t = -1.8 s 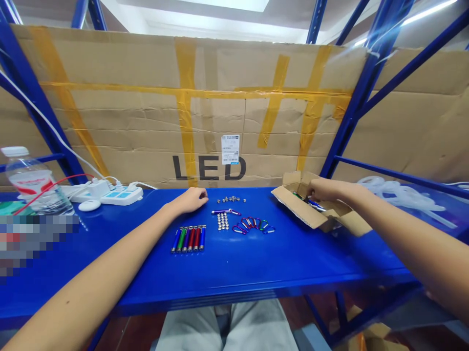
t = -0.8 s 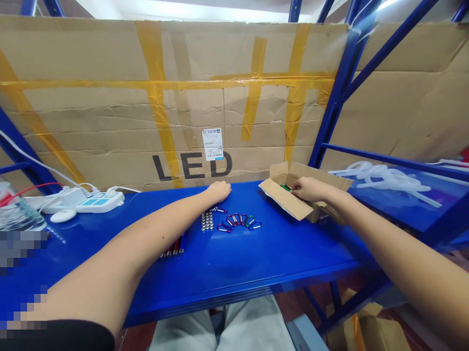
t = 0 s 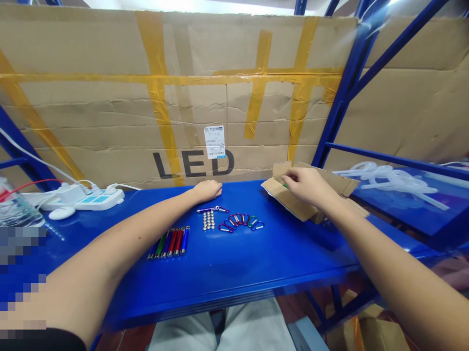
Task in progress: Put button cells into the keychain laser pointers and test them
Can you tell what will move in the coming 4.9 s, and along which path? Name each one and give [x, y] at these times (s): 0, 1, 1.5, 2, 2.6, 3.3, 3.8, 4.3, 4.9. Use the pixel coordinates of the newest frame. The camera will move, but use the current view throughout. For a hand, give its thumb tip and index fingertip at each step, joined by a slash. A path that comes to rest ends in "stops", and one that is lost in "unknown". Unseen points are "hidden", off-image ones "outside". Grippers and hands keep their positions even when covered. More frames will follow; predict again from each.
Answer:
blue laser pointer: [185, 240] [185, 240] [185, 240] [185, 240] [185, 240] [185, 240] [198, 246] [212, 252] [229, 196]
bunch of small silver pieces: hidden [209, 181] [306, 169] hidden hidden hidden hidden hidden hidden
left hand: [222, 190]/[218, 191] [212, 179]/[208, 183] [303, 171]/[301, 173] [278, 164]/[278, 172] [182, 220]/[186, 223] [187, 224]/[191, 227] [185, 224]/[190, 228] [185, 218]/[188, 221] [185, 208]/[187, 212]
right hand: [282, 178]/[286, 187] [242, 185]/[242, 192] unknown

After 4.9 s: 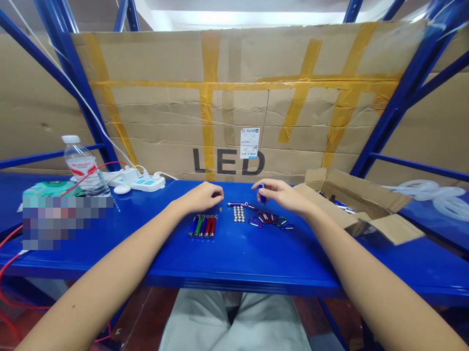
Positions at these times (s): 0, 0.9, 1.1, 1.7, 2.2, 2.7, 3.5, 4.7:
blue laser pointer: [262, 193] [261, 191] [260, 190] [260, 192] [258, 194] [251, 196] [250, 202] [249, 204]
silver button cell: [234, 220] hidden hidden [232, 226] [232, 226] [239, 194] hidden hidden
left hand: [223, 197]/[223, 202] [241, 222]/[241, 225] [239, 223]/[242, 229] [233, 224]/[233, 227] [232, 226]/[230, 228] [240, 196]/[242, 198] [235, 203]/[240, 206] [235, 220]/[235, 224]
right hand: [257, 190]/[254, 191] [259, 189]/[262, 185] [259, 188]/[263, 185] [258, 192]/[260, 188] [257, 193]/[259, 189] [248, 201]/[250, 194] [251, 204]/[249, 202] [251, 207]/[249, 204]

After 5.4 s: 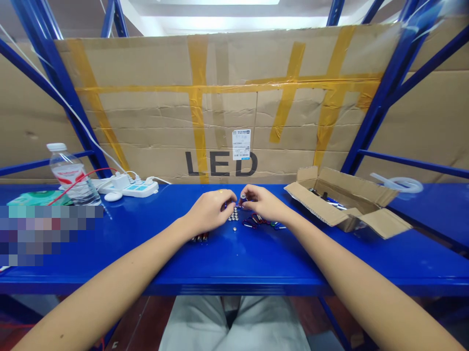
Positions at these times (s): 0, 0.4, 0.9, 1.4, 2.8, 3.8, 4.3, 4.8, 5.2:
silver button cell: [234, 229] [234, 218] [233, 206] hidden hidden hidden hidden hidden hidden
left hand: [233, 206]/[237, 206] [233, 231]/[237, 235] [231, 209]/[232, 210] [233, 200]/[239, 199] [232, 200]/[232, 202] [233, 203]/[233, 205] stops
right hand: [243, 205]/[242, 200] [244, 204]/[243, 201] [244, 205]/[242, 201] [238, 207]/[239, 202] [238, 205]/[234, 199] [239, 207]/[239, 205] [241, 205]/[238, 206] [240, 203]/[237, 209] [240, 206]/[238, 203]

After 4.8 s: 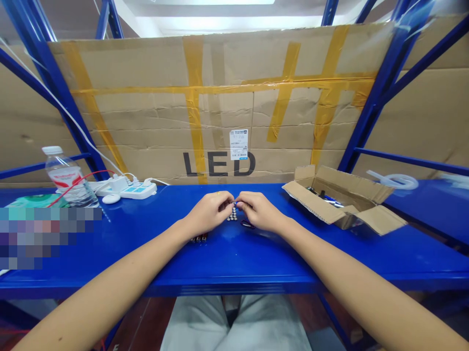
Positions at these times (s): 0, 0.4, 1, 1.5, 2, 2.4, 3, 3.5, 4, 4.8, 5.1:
blue laser pointer: [237, 204] [240, 205] [238, 205] [238, 204] [238, 202] [238, 201] [236, 205] [214, 181] [214, 182] [216, 185] [217, 185]
left hand: [232, 205]/[233, 208] [231, 203]/[231, 206] [232, 206]/[234, 209] [235, 210]/[237, 211] [233, 208]/[237, 208] [234, 206]/[236, 198] [238, 218]/[241, 192] [221, 192]/[211, 168] [220, 193]/[212, 169] [222, 196]/[216, 174] [222, 197]/[216, 174]
right hand: [238, 203]/[235, 209] [238, 206]/[236, 203] [235, 206]/[240, 210] [234, 206]/[242, 214] [234, 205]/[242, 213] [236, 197]/[239, 203] [235, 193]/[239, 200] [246, 219]/[248, 220] [249, 231]/[247, 232] [322, 181]/[333, 179] [319, 186]/[325, 184]

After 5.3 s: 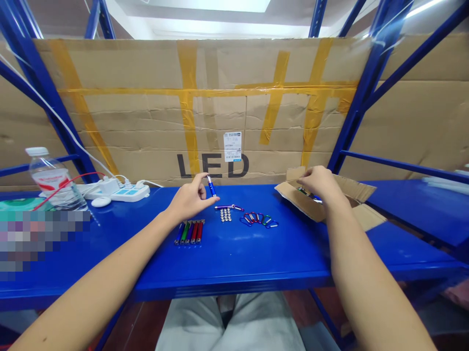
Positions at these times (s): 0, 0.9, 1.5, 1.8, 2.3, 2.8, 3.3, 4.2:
blue laser pointer: [211, 186] [208, 185] [208, 185] [210, 186] [198, 180] [209, 186] [212, 190] [215, 195]
silver end cap: hidden hidden hidden hidden hidden [215, 185] [218, 189] [222, 194]
blue carabiner clip: [247, 220] [247, 220] [245, 223] [241, 228] [246, 211] [251, 195] [251, 194] [230, 197]
left hand: [217, 197]/[210, 175] [215, 196]/[207, 175] [216, 196]/[208, 175] [217, 198]/[210, 176] [205, 183]/[203, 173] [213, 189]/[216, 187] [215, 195]/[219, 191] [227, 198]/[229, 197]
right hand: [299, 182]/[300, 183] [245, 216]/[246, 222] [246, 226]/[246, 227] [246, 233]/[246, 232] [244, 225]/[249, 229] [251, 200]/[244, 192] [251, 197]/[247, 187] [230, 201]/[234, 203]

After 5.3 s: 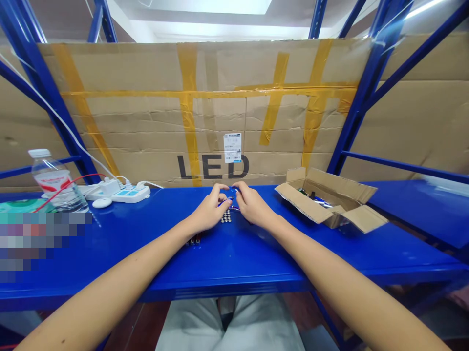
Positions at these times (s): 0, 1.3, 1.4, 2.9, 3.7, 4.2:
left hand: [230, 200]/[230, 191] [220, 185]/[224, 185] [210, 175]/[220, 180] [196, 171]/[218, 181] [195, 171]/[218, 177] [193, 171]/[214, 178]
right hand: [237, 192]/[230, 188] [235, 196]/[231, 198] [237, 194]/[234, 199] [236, 199]/[234, 206] stops

